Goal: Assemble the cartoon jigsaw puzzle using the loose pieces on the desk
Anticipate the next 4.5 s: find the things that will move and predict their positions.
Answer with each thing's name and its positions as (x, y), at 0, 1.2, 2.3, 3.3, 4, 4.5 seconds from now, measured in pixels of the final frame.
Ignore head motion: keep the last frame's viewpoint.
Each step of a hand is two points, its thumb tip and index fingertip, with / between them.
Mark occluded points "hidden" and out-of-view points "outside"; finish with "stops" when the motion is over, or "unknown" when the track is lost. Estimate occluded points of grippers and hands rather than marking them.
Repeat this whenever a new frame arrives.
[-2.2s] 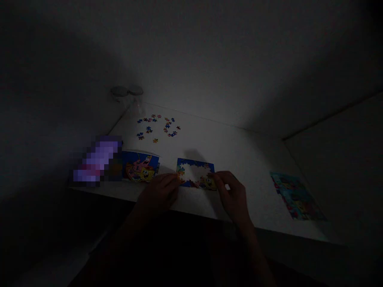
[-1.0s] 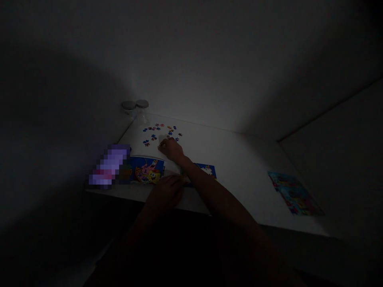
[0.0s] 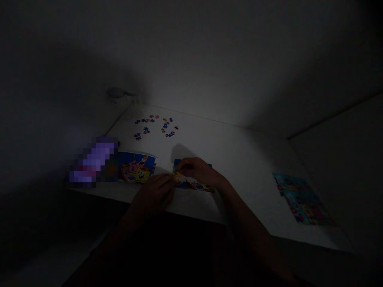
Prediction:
right hand: (182, 173)/(179, 174) (186, 175)/(180, 173) (183, 177)/(181, 178) (185, 180)/(182, 180) stops

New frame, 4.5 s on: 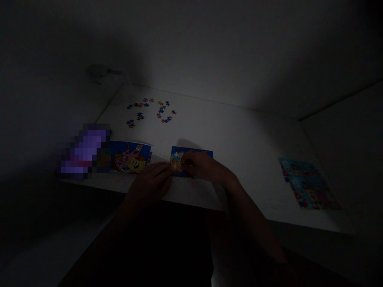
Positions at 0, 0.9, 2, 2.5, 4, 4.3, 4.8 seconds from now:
right hand: (186, 168)/(181, 169) (179, 164)/(178, 165) (178, 165)/(176, 167) (178, 167)/(176, 167) (180, 164)/(177, 165) (181, 162)/(176, 165) (184, 164)/(177, 168)

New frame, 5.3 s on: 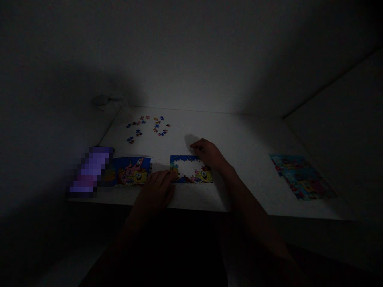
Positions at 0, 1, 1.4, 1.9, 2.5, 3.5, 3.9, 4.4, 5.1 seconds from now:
pink and blue jigsaw piece: (131, 141) (131, 141) (131, 141) (131, 141) (131, 141) (131, 141) (131, 141) (130, 142) (155, 145)
left hand: (172, 187)/(176, 174) (172, 188)/(176, 174) (168, 190)/(173, 188) (170, 189)/(177, 177) (172, 190)/(176, 180) (139, 182)/(141, 174) (137, 179)/(140, 173) (129, 148)/(129, 146) (155, 146)/(155, 147)
right hand: (195, 149)/(189, 148) (200, 149)/(196, 146) (198, 150)/(195, 147) (196, 149)/(193, 148) (197, 149)/(195, 147) (201, 145)/(199, 144) stops

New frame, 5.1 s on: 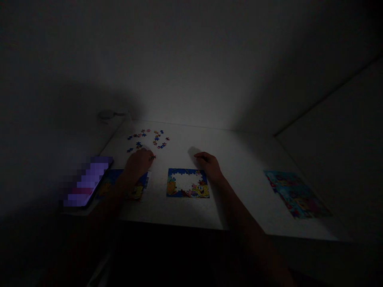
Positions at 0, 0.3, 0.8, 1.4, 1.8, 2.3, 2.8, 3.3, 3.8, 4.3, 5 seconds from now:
pink and blue jigsaw piece: (154, 157) (179, 157) (182, 158) (189, 157) (189, 164) (187, 165) (186, 163) (186, 162) (187, 165) (186, 183) (186, 185)
left hand: (154, 158)/(154, 159) (174, 160)/(179, 159) (177, 168)/(177, 167) (180, 172)/(180, 170) (180, 170)/(180, 170) (182, 166)/(182, 167) (183, 164)/(184, 165) (183, 164)/(184, 164) (183, 168)/(185, 167) (181, 171)/(182, 170) (182, 171)/(183, 170)
right hand: (199, 160)/(194, 158) (193, 159)/(190, 157) (185, 159)/(183, 156) (189, 158)/(193, 157) (191, 164)/(188, 163) (189, 166)/(187, 164) (188, 164)/(187, 162) (188, 163)/(186, 162) (191, 167)/(186, 165) (192, 184)/(186, 186) (192, 186)/(185, 189)

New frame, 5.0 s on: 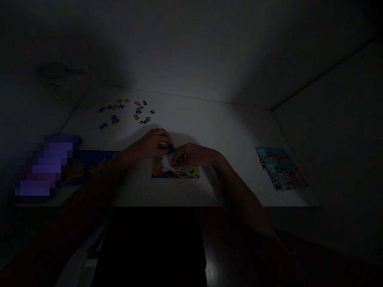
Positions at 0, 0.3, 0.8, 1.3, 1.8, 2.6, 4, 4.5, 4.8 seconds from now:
left hand: (169, 150)/(170, 149) (169, 151)/(170, 150) (167, 151)/(169, 150) (166, 150)/(170, 150) (167, 149)/(169, 150) (169, 166)/(171, 164) (176, 166)/(178, 162) stops
right hand: (180, 166)/(172, 170) (178, 163)/(172, 166) (175, 168)/(169, 172) (172, 166)/(166, 170) (178, 167)/(169, 170) (187, 157)/(178, 159) (190, 177)/(187, 167) stops

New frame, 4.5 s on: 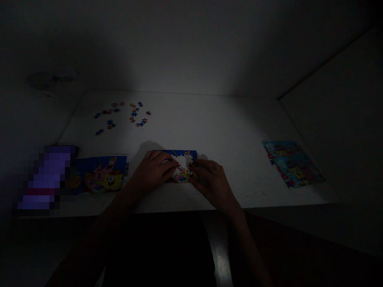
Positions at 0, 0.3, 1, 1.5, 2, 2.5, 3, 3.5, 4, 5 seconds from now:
pink and blue jigsaw piece: (179, 167) (179, 167) (177, 166) (175, 166) (172, 166) (173, 165) (173, 164) (172, 165) (171, 164) (175, 166)
left hand: (175, 169)/(177, 166) (176, 168)/(177, 163) (173, 169)/(176, 162) (172, 167)/(174, 165) (168, 167)/(170, 166) (170, 166)/(172, 165) (159, 161)/(168, 159) (162, 174)/(172, 167) (161, 173)/(171, 169) (164, 174)/(175, 167)

